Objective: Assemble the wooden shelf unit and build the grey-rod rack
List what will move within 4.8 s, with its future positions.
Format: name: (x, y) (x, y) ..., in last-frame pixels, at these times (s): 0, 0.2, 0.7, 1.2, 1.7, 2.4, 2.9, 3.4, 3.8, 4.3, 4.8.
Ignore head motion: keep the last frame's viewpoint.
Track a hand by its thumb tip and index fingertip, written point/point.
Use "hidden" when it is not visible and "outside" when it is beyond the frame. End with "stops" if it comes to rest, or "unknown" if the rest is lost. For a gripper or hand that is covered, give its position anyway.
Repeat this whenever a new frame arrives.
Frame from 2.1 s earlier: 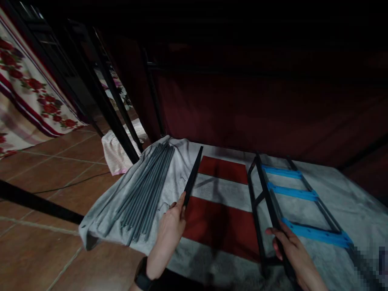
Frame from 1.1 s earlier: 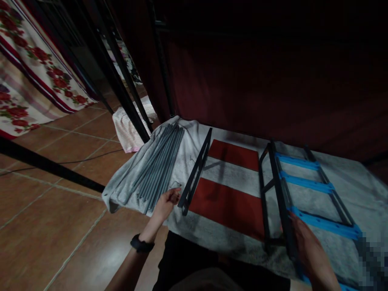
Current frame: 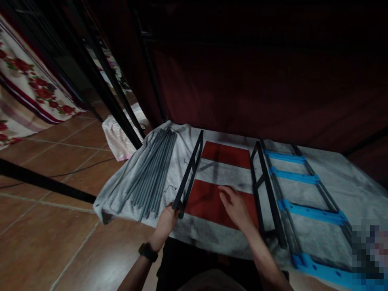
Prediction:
large reddish wooden shelf board: (221, 205) (219, 205) (222, 207) (223, 212) (220, 209) (221, 213) (227, 222) (231, 222) stops
right hand: (223, 194)/(219, 189) (216, 187)/(216, 185) (212, 185)/(216, 187) (218, 199)/(215, 197) (214, 197)/(212, 195) (232, 216)/(221, 204) (239, 228)/(226, 218) (240, 228)/(229, 217) stops

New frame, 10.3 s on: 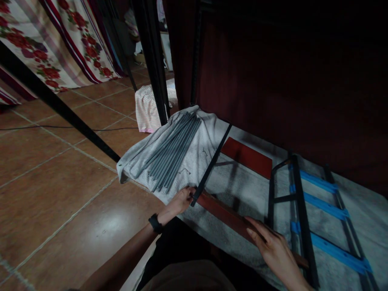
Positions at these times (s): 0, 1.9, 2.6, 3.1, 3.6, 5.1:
black metal side frame: (212, 163) (216, 156) stops
black metal side frame: (286, 199) (283, 202) (281, 200) (279, 198) (277, 197) (281, 199)
large reddish wooden shelf board: (241, 226) (261, 234) (243, 220) (241, 219) stops
left hand: (192, 200)/(197, 198) (234, 218)/(247, 198) (291, 256)/(316, 265) (290, 254)/(313, 262) stops
right hand: (252, 232)/(244, 219) (279, 262)/(275, 243) unknown

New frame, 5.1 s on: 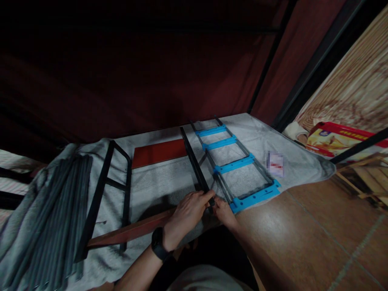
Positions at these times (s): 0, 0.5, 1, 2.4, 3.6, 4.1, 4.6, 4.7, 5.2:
large reddish wooden shelf board: (156, 223) (156, 223) (156, 222) (156, 224) hidden hidden (160, 228) (158, 231) (146, 238)
left hand: (203, 206)/(214, 197) (203, 207)/(215, 197) (202, 207)/(215, 197) (206, 208)/(218, 195) (50, 267)/(63, 255) (84, 245)/(91, 236) (75, 253)/(78, 257) (75, 256)/(79, 260) (75, 260)/(79, 262)

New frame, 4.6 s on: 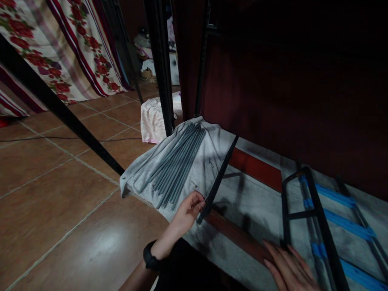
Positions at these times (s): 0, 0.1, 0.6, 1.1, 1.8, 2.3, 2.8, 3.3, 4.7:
large reddish wooden shelf board: (250, 244) (250, 246) (247, 246) (238, 240) (238, 241) (240, 242) (247, 244) stops
left hand: (205, 201)/(202, 204) (206, 204)/(204, 208) (202, 205)/(201, 208) (193, 207)/(200, 214) (195, 205)/(200, 211) (202, 204)/(206, 210) (203, 203)/(208, 208) (201, 203)/(208, 208) (204, 206)/(210, 212)
right hand: (272, 271)/(257, 248) (264, 264)/(251, 240) (228, 231)/(221, 207) (225, 226)/(212, 204) (223, 225)/(212, 203) (223, 224)/(211, 203) (225, 222)/(216, 207) (223, 225)/(215, 210) (225, 225)/(218, 211)

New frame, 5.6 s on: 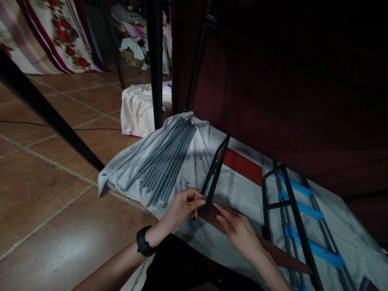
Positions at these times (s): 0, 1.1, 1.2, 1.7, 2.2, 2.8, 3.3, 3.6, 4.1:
large reddish wooden shelf board: (249, 239) (257, 240) stops

